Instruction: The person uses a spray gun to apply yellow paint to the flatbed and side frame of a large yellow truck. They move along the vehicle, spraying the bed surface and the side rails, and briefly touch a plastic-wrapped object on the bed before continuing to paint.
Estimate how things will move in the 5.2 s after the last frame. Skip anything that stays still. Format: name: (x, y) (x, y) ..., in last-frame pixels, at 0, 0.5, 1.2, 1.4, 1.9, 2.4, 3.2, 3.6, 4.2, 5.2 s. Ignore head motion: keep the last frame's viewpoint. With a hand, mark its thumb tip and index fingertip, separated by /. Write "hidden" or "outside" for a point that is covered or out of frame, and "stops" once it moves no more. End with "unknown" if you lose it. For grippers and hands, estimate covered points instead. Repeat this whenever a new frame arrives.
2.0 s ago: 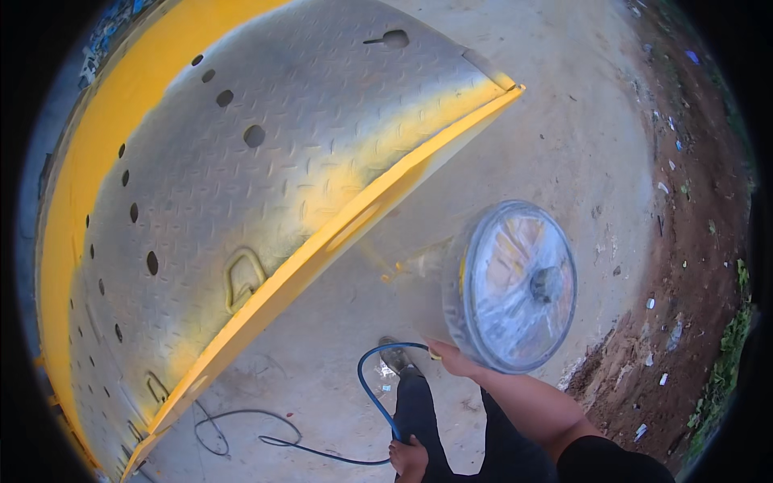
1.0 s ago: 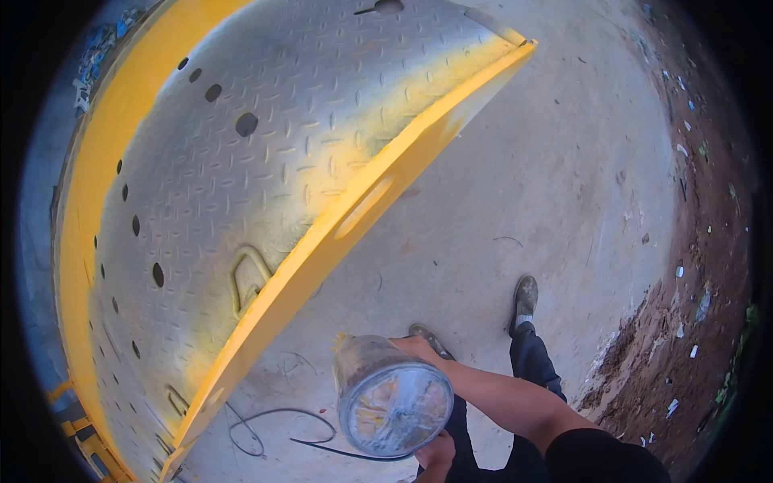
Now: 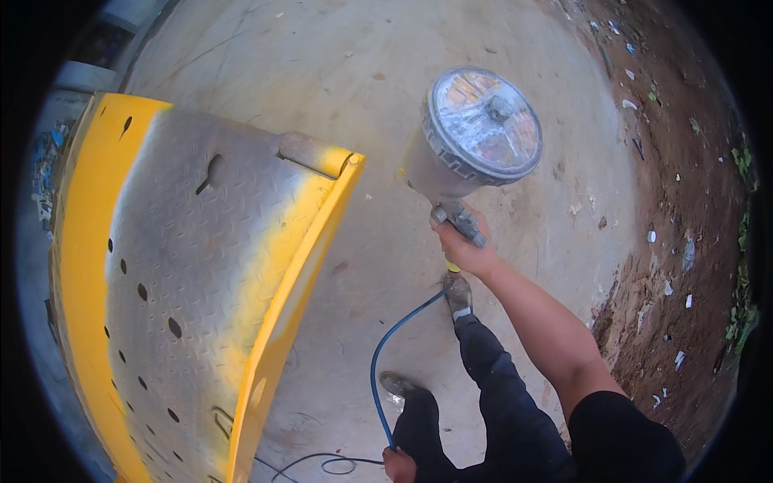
paint spray gun with cup: (453, 163) (378, 348) (345, 372) (372, 271) (352, 173) outside outside outside stops
blue and black air hose: (373, 372) (350, 428) (367, 447) (362, 434) (407, 455) outside outside outside outside outside
left hand: (398, 448)/(393, 451) (383, 477)/(378, 480) outside outside outside outside outside outside outside outside
right hand: (434, 230)/(434, 227) (377, 379)/(367, 363) (364, 407)/(358, 398) (377, 352)/(381, 350) (390, 257)/(403, 268) outside outside outside outside outside

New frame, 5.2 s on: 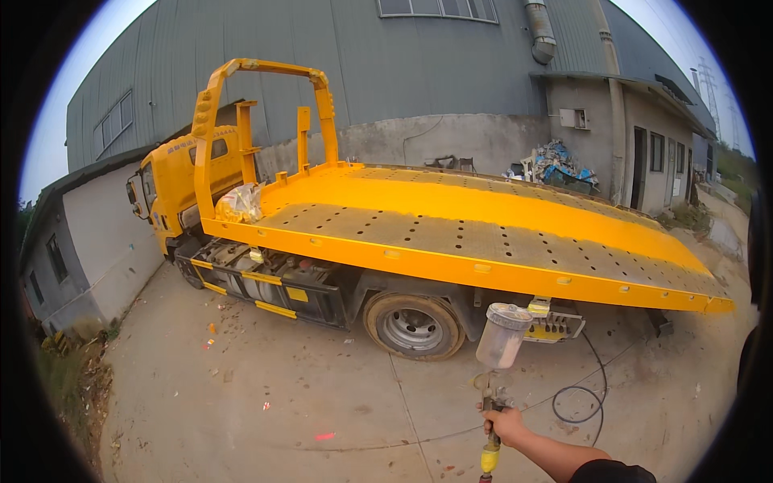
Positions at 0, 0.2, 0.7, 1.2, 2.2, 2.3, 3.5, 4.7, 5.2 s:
paint spray gun with cup: (495, 360) (453, 365) (282, 284) (230, 257) (220, 209) (219, 209) (218, 218) (210, 233) (219, 235)
blue and black air hose: (600, 405) (535, 416) (340, 346) (161, 319) (191, 267) (194, 267) (208, 261) (205, 264) (212, 270)
left hand: outside outside (157, 386)/(156, 396) (135, 330)/(134, 333) (166, 267)/(164, 270) (168, 267)/(166, 269) (186, 263)/(186, 266) (188, 272)/(184, 273) (190, 275)/(188, 277)
right hand: (484, 414)/(480, 409) (426, 409)/(423, 404) (271, 318)/(273, 317) (220, 279)/(224, 279) (214, 223)/(217, 224) (214, 221)/(218, 222) (216, 231)/(215, 234) (202, 239)/(204, 239) (215, 244)/(214, 245)

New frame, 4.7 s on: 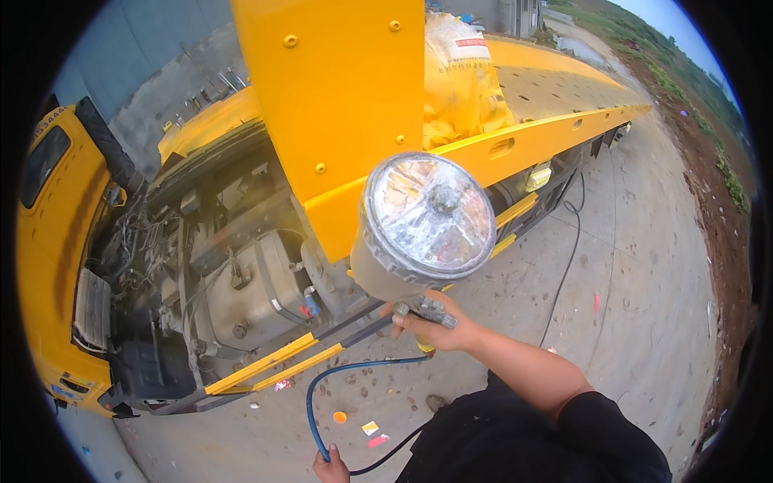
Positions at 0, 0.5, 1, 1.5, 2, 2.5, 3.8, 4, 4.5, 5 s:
paint spray gun with cup: (411, 254) (532, 200) (496, 215) (391, 299) (534, 203) (586, 173) (454, 208) (545, 161) (616, 134) (609, 130)
blue and black air hose: (320, 377) (365, 361) (351, 368) (322, 394) (397, 330) (495, 261) (400, 341) (448, 300) (540, 230) (531, 236)
left hand: (333, 447)/(337, 460) (352, 442)/(351, 450) (347, 450)/(348, 460) (350, 451)/(355, 465) (394, 412)/(391, 421) (503, 329)/(499, 342) (416, 405)/(416, 413) (440, 373)/(436, 382) (536, 282)/(527, 293) (527, 293)/(520, 307)
right hand: (396, 319)/(391, 306) (502, 250)/(504, 256) (470, 267)/(469, 273) (385, 345)/(382, 331) (515, 239)/(516, 240) (578, 196)/(578, 200) (494, 249)/(485, 241) (547, 199)/(546, 207) (613, 158)/(614, 165) (607, 154)/(608, 161)

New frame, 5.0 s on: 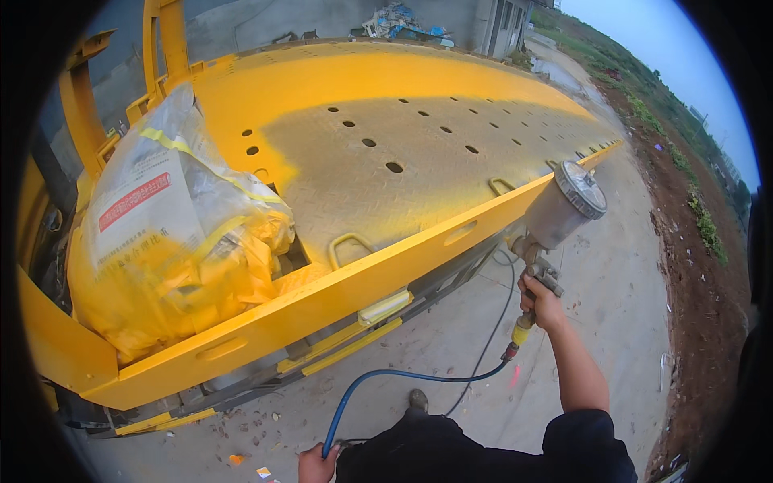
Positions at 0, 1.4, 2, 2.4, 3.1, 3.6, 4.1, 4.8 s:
paint spray gun with cup: (546, 232) (562, 210) (513, 222) (151, 367) (346, 213) (526, 153) (566, 160) (536, 340)
blue and black air hose: (374, 373) (396, 370) (360, 403) (287, 439) (368, 417) (461, 369) (491, 344) (420, 416)
left hand: (339, 449)/(328, 459) (354, 445)/(342, 453) (318, 462)/(311, 471) outside (303, 470)/(299, 470) (401, 435)/(391, 445) (458, 409)/(447, 415) (406, 476)/(391, 473)
right hand: (527, 275)/(526, 285) (550, 253)/(551, 264) (507, 300)/(507, 295) (198, 459)/(217, 466) (396, 313)/(402, 315) (546, 205)/(549, 214) (583, 197)/(576, 201) (523, 362)/(523, 367)

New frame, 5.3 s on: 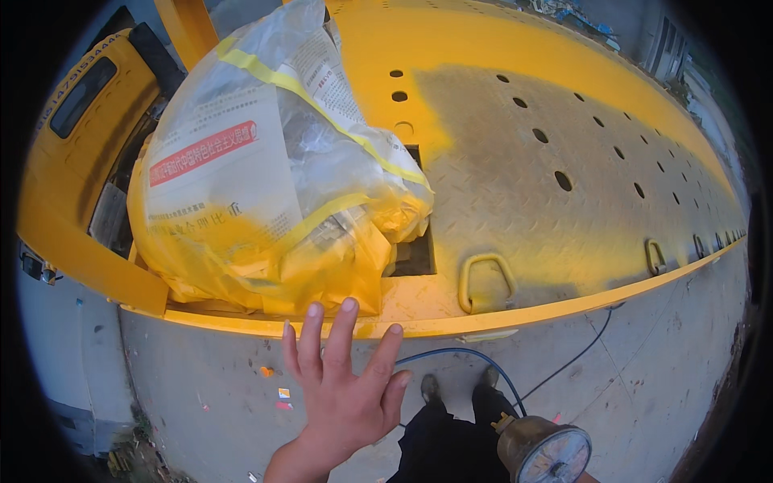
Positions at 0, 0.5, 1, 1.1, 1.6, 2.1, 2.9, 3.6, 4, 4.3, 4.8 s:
paint spray gun with cup: (540, 450) (518, 443) (518, 442) (518, 443) (524, 439) (525, 438) (523, 438) (524, 437) (527, 434) (528, 431) (525, 437)
left hand: (402, 372)/(396, 335) (405, 365)/(393, 335) (400, 364)/(389, 327) (404, 366)/(393, 329) (416, 371)/(408, 333) (417, 372)/(408, 332) (400, 368)/(382, 331) (416, 366)/(397, 330) (429, 365)/(405, 324) (470, 373)/(451, 327) (509, 359)/(483, 317)
right hand: (522, 447)/(519, 448) (519, 440)/(516, 440) (521, 442)/(518, 438) (520, 442)/(517, 439) (522, 446)/(519, 439) (521, 448)/(518, 438) (518, 452)/(516, 439) (518, 454)/(515, 440) (522, 452)/(518, 434) (516, 457)/(518, 424) (526, 449)/(524, 439)

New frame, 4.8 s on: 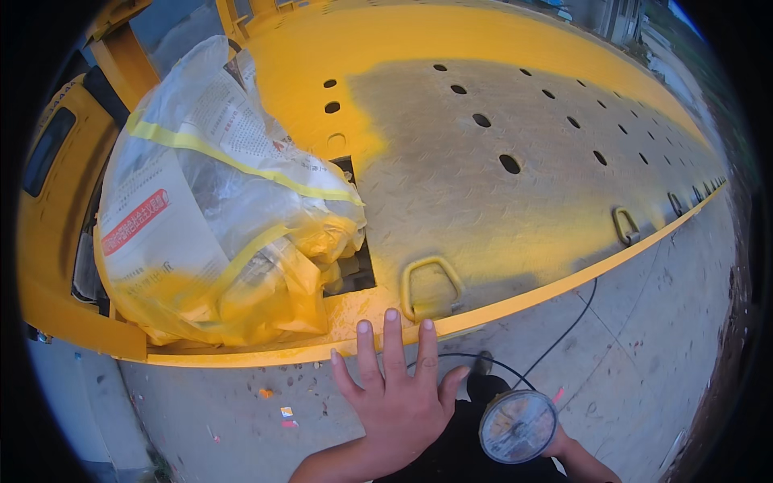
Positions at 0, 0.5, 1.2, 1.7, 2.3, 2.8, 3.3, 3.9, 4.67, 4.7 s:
paint spray gun with cup: (518, 425) (527, 417) (514, 415) (521, 402) stops
left hand: (459, 366)/(424, 328) (447, 369)/(418, 331) (240, 384)/(214, 358) (284, 380)/(256, 348) (241, 383)/(221, 356) (238, 381)/(220, 355) (219, 393)/(188, 368) (226, 406)/(193, 383) (188, 378)/(166, 356) (192, 378)/(171, 355)
right hand: (521, 437)/(517, 427) (528, 437)/(524, 428) (518, 439)/(511, 412) (525, 432)/(520, 408) (531, 425)/(530, 403) (535, 423)/(534, 403) (535, 424)/(534, 405) (511, 402)/(510, 385) (496, 402)/(496, 385) (496, 402)/(496, 385)

